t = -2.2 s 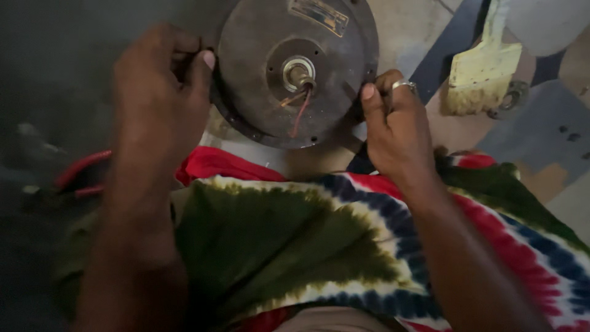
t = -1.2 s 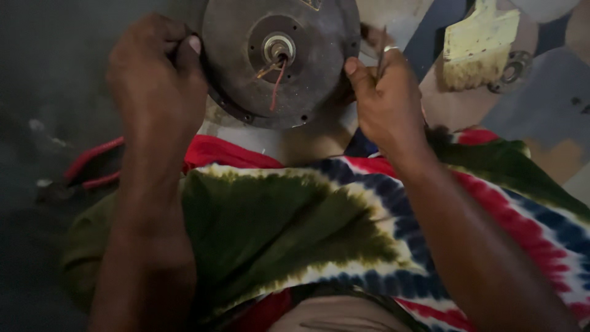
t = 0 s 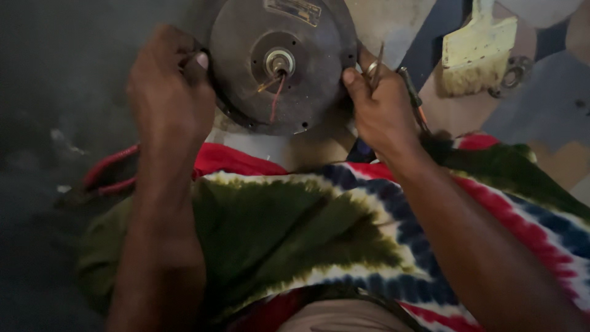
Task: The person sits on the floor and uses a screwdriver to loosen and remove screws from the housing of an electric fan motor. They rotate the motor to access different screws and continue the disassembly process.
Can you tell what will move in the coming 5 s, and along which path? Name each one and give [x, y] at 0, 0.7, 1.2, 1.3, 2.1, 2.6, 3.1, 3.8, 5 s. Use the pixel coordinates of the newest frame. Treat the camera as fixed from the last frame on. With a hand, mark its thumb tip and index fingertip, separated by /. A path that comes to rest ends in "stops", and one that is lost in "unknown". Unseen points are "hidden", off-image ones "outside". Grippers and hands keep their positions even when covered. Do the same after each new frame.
round grey fan motor: [280, 55] [275, 50] [279, 56] [280, 60] [286, 60] [285, 58] [293, 40] [298, 51] [296, 57]
blue-handled screwdriver: [372, 100] [367, 98] [366, 112] [365, 118] [357, 124] [356, 124] [376, 101] [391, 99] [389, 86]
left hand: [196, 58]/[187, 49] [181, 22]/[206, 36] outside/[200, 41] outside/[204, 38] outside/[221, 11] outside/[217, 8] [206, 4]/[208, 5] [217, 27]/[212, 25] [194, 8]/[214, 31]
right hand: [345, 70]/[346, 44] [349, 67]/[335, 69] [346, 86]/[340, 110] [343, 90]/[336, 113] [339, 96]/[324, 113] [335, 101]/[330, 117] [352, 77]/[349, 83] [361, 72]/[370, 76] [381, 39]/[368, 56]

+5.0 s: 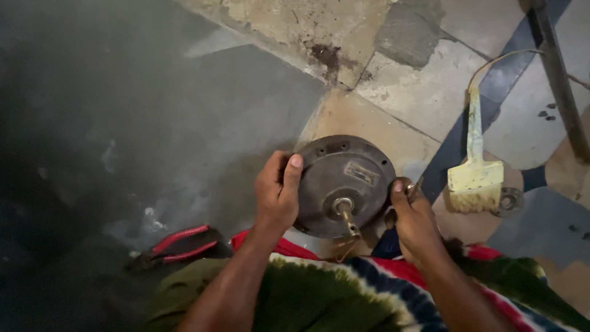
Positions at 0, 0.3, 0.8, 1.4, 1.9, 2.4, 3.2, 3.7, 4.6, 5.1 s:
round grey fan motor: [342, 186] [339, 187] [341, 189] [340, 188] [335, 196] [332, 198] [333, 202] [333, 190] [326, 163] [321, 166]
blue-handled screwdriver: [402, 214] [400, 216] [399, 218] [399, 214] [397, 218] [397, 215] [394, 198] [386, 193] [388, 185] [388, 185]
left hand: [295, 157]/[297, 166] [293, 155]/[295, 169] [298, 152]/[294, 166] [298, 149]/[292, 159] [304, 153]/[310, 146] [303, 153]/[306, 146] [304, 154]/[296, 163] [290, 153]/[283, 158] [292, 171]/[290, 166] [285, 177]/[284, 165]
right hand: [398, 183]/[387, 190] [394, 186]/[386, 190] [393, 185]/[382, 189] [394, 183]/[379, 186] [388, 189]/[379, 178] [387, 188]/[381, 177] [375, 176]/[371, 180] [389, 186]/[404, 169] outside outside

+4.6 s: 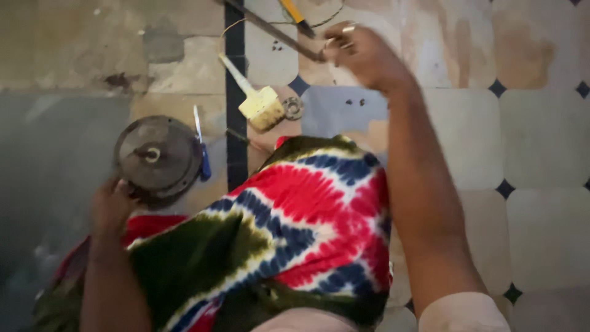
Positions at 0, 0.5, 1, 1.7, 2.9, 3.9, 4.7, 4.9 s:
round grey fan motor: [158, 158] [160, 163] [167, 157] [155, 152] [146, 159] stops
small dark screws: hidden [379, 71] [381, 62] [176, 168] hidden hidden hidden hidden
left hand: [124, 179]/[128, 178] [126, 187]/[125, 180] [136, 187]/[129, 176] [133, 184]/[119, 183] [129, 184]/[102, 176] [133, 184]/[106, 176] [132, 184]/[101, 176] [131, 185]/[102, 180]
right hand: [329, 55]/[327, 39] [380, 80]/[386, 69] [385, 63]/[393, 63] [172, 175]/[177, 164] [211, 170]/[206, 160] [211, 171]/[209, 163] [215, 194]/[217, 186] [219, 187]/[224, 181]

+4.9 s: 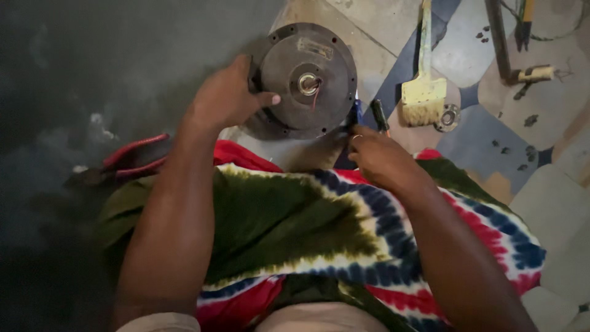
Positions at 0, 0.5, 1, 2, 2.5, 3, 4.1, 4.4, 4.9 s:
round grey fan motor: [306, 81] [302, 79] [297, 76] [297, 75] [301, 73] [304, 77] [301, 78] [297, 82] [297, 74]
blue-handled screwdriver: [356, 95] [370, 83] stops
small dark screws: hidden [344, 132] [320, 126] [314, 126] hidden hidden hidden hidden [317, 126]
left hand: [275, 100]/[244, 71] [274, 100]/[240, 67] [275, 106]/[231, 54] [275, 103]/[234, 54] [276, 102]/[240, 63] [274, 87]/[243, 61] [270, 93]/[243, 62] [264, 91]/[233, 56] [259, 87]/[241, 81]
right hand: [347, 157]/[352, 153] [347, 132]/[346, 128] [322, 128]/[324, 118] [314, 130]/[321, 126] [316, 126]/[325, 125] [321, 132]/[323, 125] [315, 124]/[327, 124] [325, 123]/[339, 122] [316, 132]/[317, 120]

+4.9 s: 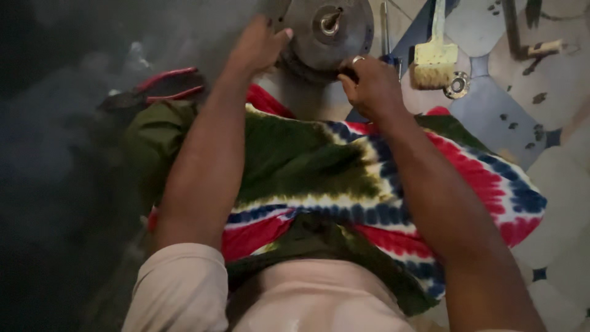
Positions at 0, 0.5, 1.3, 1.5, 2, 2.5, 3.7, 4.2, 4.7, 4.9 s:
small dark screws: [341, 72] hidden hidden hidden hidden hidden [328, 85] [325, 83] hidden hidden
left hand: [290, 34]/[272, 30] [309, 39]/[268, 31] [297, 22]/[275, 18] [285, 20]/[286, 35] [290, 16]/[291, 34] [289, 19]/[287, 33] [287, 40]/[274, 39] [286, 41]/[273, 40] [287, 42]/[278, 41] [286, 44]/[278, 43]
right hand: [339, 77]/[341, 66] [365, 55]/[374, 58] [355, 68]/[342, 77] [373, 44]/[367, 45] [380, 53]/[367, 63] [379, 45]/[378, 39] [328, 90]/[334, 83] [325, 86]/[335, 85] stops

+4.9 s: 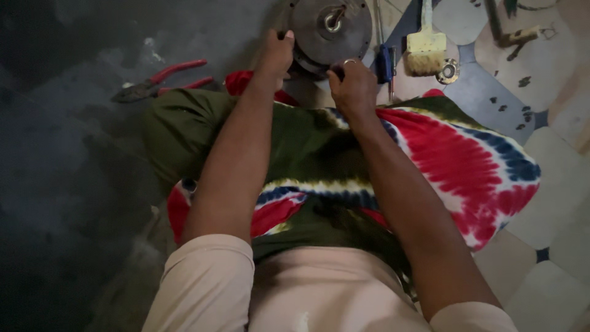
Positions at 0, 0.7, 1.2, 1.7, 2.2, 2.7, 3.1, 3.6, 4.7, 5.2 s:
round grey fan motor: [330, 26] [330, 27] [330, 28] [331, 29] [330, 32] [332, 34] [334, 35] [334, 36] [326, 26] [315, 2]
left hand: [289, 32]/[280, 32] [289, 32]/[274, 30] [290, 31]/[276, 28] [290, 32]/[281, 33] [290, 33]/[283, 37] [290, 28]/[281, 19] [293, 30]/[285, 35] [291, 30]/[285, 32] [300, 61]/[285, 73] [309, 78]/[295, 85]
right hand: [328, 72]/[334, 71] [330, 73]/[335, 74] [330, 72]/[335, 70] [330, 72]/[338, 72] [326, 72]/[337, 73] [333, 76]/[331, 71] [331, 79]/[335, 77] [331, 77]/[337, 77] [347, 57]/[356, 55] [368, 32]/[371, 31]

